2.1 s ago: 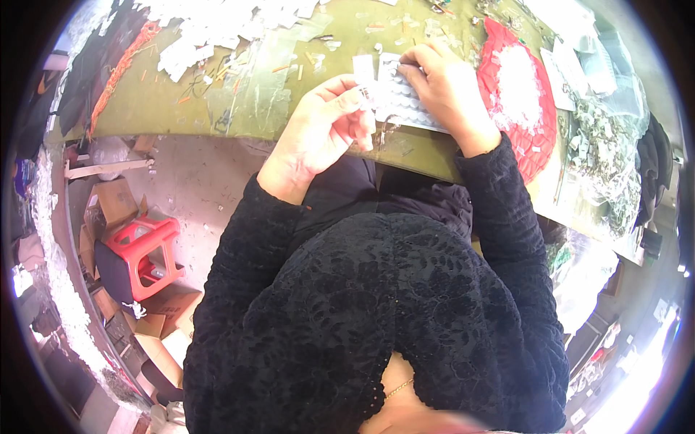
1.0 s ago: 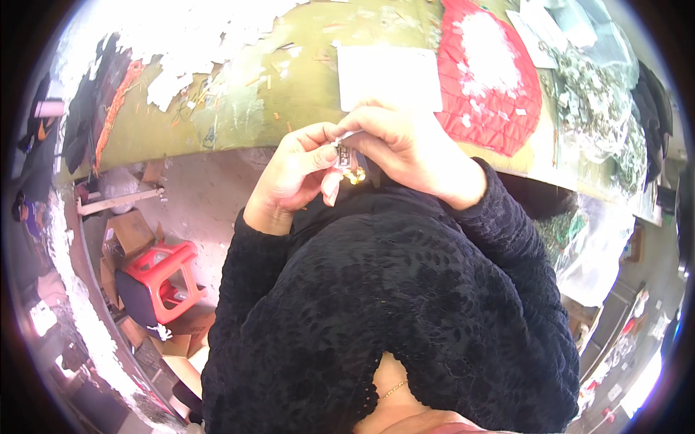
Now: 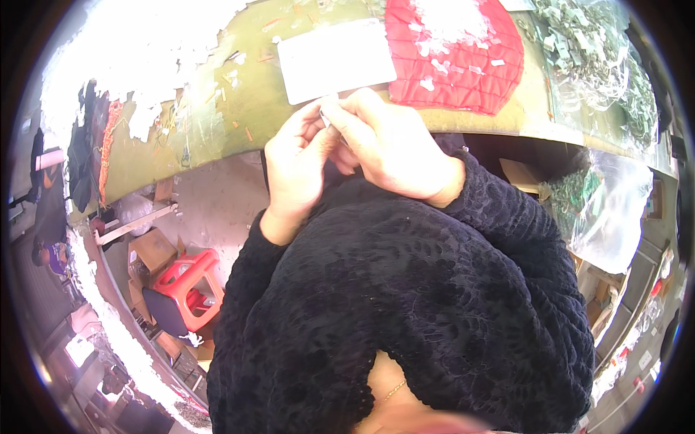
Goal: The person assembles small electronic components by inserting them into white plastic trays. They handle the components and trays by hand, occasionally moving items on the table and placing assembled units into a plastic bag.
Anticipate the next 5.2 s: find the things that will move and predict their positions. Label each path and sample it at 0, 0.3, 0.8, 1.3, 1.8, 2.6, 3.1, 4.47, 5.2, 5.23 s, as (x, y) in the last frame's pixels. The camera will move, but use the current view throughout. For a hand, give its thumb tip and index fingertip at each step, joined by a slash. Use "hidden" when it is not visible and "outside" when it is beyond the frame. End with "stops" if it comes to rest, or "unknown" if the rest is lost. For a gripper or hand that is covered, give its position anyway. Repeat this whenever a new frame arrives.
white plastic battery case with coiled wire: (329, 115) (336, 121) (338, 125) (356, 126) (372, 132) (371, 145) (367, 142) hidden hidden hidden
left hand: (334, 122)/(329, 96) (320, 124)/(341, 109) (325, 125)/(351, 109) (350, 118)/(375, 113) (359, 121)/(377, 126) (360, 131)/(376, 139) (353, 129)/(369, 133) outside outside outside
right hand: (352, 141)/(325, 107) (382, 127)/(365, 103) (434, 85)/(433, 80) (438, 87)/(436, 78) (394, 127)/(384, 112) (379, 135)/(366, 122) (377, 141)/(378, 133) (522, 41)/(521, 22) (474, 49)/(470, 36) (474, 49)/(471, 35)

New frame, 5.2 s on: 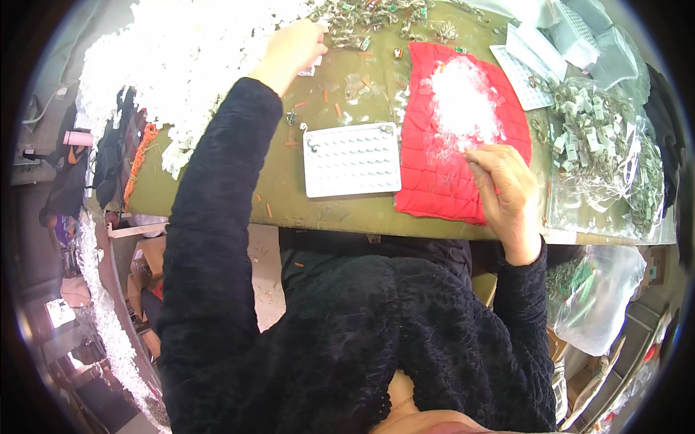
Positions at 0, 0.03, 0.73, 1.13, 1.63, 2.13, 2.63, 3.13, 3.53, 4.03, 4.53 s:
coiled wire with small green circuit board: hidden hidden hidden (303, 25) (411, 162) (398, 194) (381, 210) (346, 190) (350, 191) (279, 195) (301, 207)
white plastic battery case: hidden hidden hidden hidden hidden hidden hidden hidden hidden (273, 194) (297, 193)
left hand: (323, 48)/(318, 41) (320, 45)/(314, 40) (298, 40)/(296, 36) (291, 23)/(290, 19) (387, 156)/(383, 144) (384, 200)/(390, 176) (375, 207)/(383, 196) (316, 170)/(321, 168) (206, 135)/(202, 123) (263, 199)/(265, 196) (313, 209)/(309, 186)
right hand: (476, 167)/(474, 156) (477, 166)/(475, 155) (472, 141)/(472, 129) (478, 140)/(479, 124) (409, 186)/(420, 156) (394, 208)/(401, 186) (385, 218)/(375, 200) (363, 197)/(353, 194) (356, 198)/(352, 188) (290, 198)/(286, 189) (315, 211)/(312, 207)

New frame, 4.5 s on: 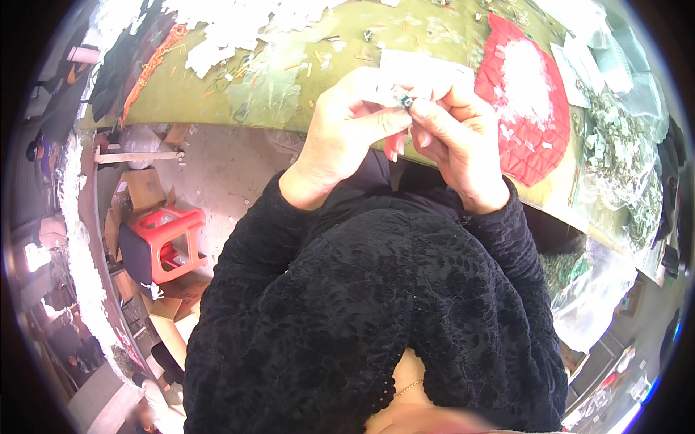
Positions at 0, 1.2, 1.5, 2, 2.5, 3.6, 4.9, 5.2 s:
coiled wire with small green circuit board: (407, 103) (387, 111) (413, 123) (419, 123) (404, 126) (376, 118) (377, 127) (389, 140)
white plastic battery case: (389, 94) (365, 93) (371, 93) (375, 100) (372, 99) (350, 82) (368, 88) (373, 100)
silver button battery: (396, 69) (396, 69) (396, 69) (396, 69) (396, 69) (396, 69) (387, 85) (377, 105)
left hand: (405, 114)/(404, 92) (391, 120)/(386, 95) (384, 103)/(393, 88) (385, 109)/(394, 96) (367, 103)/(389, 94) (339, 88)/(368, 78) (354, 89)/(372, 86) (363, 100)/(377, 95)
right hand: (423, 111)/(421, 106) (402, 130)/(390, 104) (408, 121)/(412, 110) (409, 119)/(411, 112) (400, 121)/(393, 118) (399, 56)/(401, 54) (399, 97)/(392, 79) (391, 112)/(382, 96)

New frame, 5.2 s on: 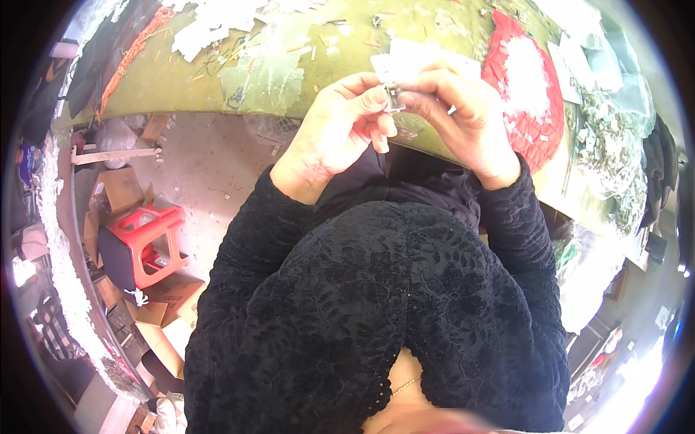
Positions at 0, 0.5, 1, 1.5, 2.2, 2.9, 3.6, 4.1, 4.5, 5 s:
coiled wire with small green circuit board: (404, 129) (405, 146) (412, 139) (425, 137) (412, 165) (414, 144) (425, 156) (431, 156) (440, 166) (446, 185)
white plastic battery case: (389, 87) (393, 107) (403, 105) (413, 110) (409, 126) (408, 122) (413, 127) (425, 132) (438, 138) (445, 156)
left hand: (377, 86)/(391, 82) (379, 107)/(390, 106) (387, 99)/(401, 101) (398, 101)/(410, 103) (398, 132)/(409, 130) (398, 107)/(407, 105) (406, 124)/(421, 119) (412, 130)/(431, 118) (424, 123)/(441, 133) (431, 136)/(439, 159)
right hand: (407, 100)/(401, 83) (397, 112)/(398, 104) (472, 68)/(468, 58) (429, 98)/(430, 88) (409, 133)/(402, 108) (427, 142)/(424, 119) (431, 151)/(428, 123) (500, 134)/(497, 124) (469, 142)/(467, 127) (462, 163)/(453, 140)

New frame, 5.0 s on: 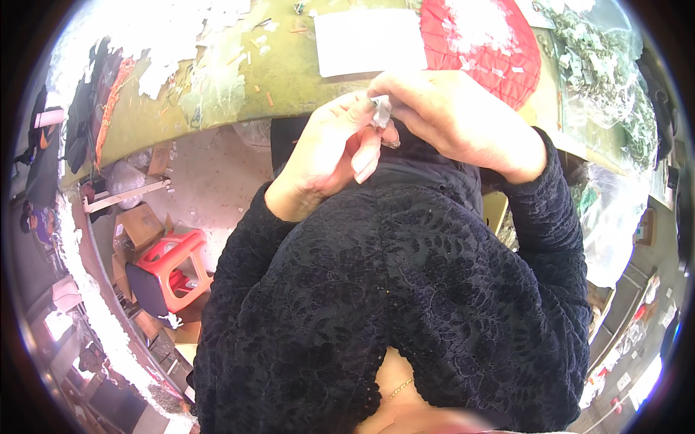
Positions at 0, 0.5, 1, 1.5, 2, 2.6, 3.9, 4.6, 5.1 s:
coiled wire with small green circuit board: hidden hidden hidden hidden hidden hidden (474, 37) (475, 28) (492, 40)
left hand: (363, 96)/(383, 117) (364, 106)/(383, 114) (384, 94)/(390, 93) (372, 41)/(372, 42) outside outside (460, 35)/(462, 33) (469, 25)/(463, 24) outside
right hand: (400, 112)/(376, 90) (403, 120)/(400, 109) (410, 124)/(412, 103) (607, 40)/(611, 29) (512, 8)/(511, 1) (505, 10)/outside (472, 52)/(484, 33) (474, 42)/(480, 21) (490, 33)/(488, 25)

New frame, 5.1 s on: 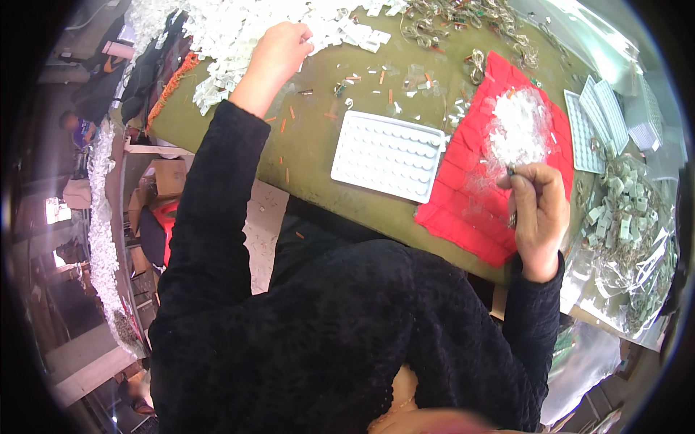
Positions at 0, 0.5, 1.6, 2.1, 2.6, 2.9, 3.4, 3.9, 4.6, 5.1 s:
coiled wire with small green circuit board: (511, 190) (556, 188) (384, 208) (385, 214) (357, 222) (340, 217) (362, 209) (383, 202) (466, 230) (476, 196)
white plastic battery case: hidden (318, 61) (364, 179) (357, 186) (336, 180) (309, 175) (353, 175) (378, 181) (479, 185) (466, 166)
left hand: (304, 44)/(302, 33) (315, 65)/(321, 54) (361, 191)/(367, 178) (361, 193)/(371, 172) (324, 176)/(346, 180) (298, 180)/(323, 169) (340, 161)/(362, 156) (364, 169)/(384, 171) (450, 182)/(482, 188) (446, 167)/(478, 172)
right hand: (514, 180)/(515, 171) (558, 173)/(556, 159) (384, 210)/(389, 182) (387, 212)/(393, 210) (365, 211)/(362, 202) (447, 145)/(447, 134) (447, 140)/(451, 134) (386, 191)/(386, 176) (598, 80)/(599, 77) (570, 78)/(575, 77)

